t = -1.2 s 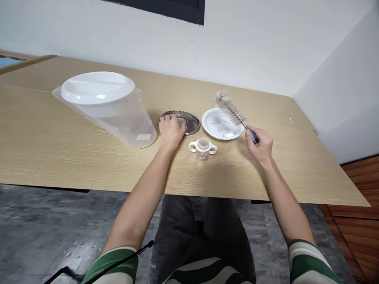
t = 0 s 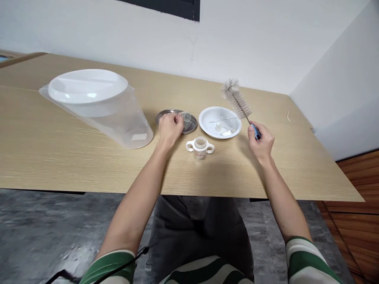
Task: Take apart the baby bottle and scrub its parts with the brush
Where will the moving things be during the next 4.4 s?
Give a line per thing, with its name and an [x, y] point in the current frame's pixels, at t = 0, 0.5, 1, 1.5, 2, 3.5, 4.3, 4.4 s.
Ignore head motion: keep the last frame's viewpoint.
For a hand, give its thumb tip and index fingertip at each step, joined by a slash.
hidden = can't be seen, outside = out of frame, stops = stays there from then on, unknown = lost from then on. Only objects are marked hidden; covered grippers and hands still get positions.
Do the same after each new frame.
bottle brush with blue handle: [242, 108] [244, 107] [258, 102] [258, 104] [260, 103] [238, 112] [230, 119] [233, 116]
clear silicone bottle nipple: [219, 127] [219, 127] [219, 127] hidden hidden [202, 108] [198, 109] [198, 110]
right hand: [251, 128]/[248, 124] [252, 127]/[250, 123] [261, 123]/[258, 120] [260, 123]/[257, 120] [262, 122]/[258, 119] [247, 129]/[244, 125] [240, 133]/[237, 129] [242, 132]/[239, 128]

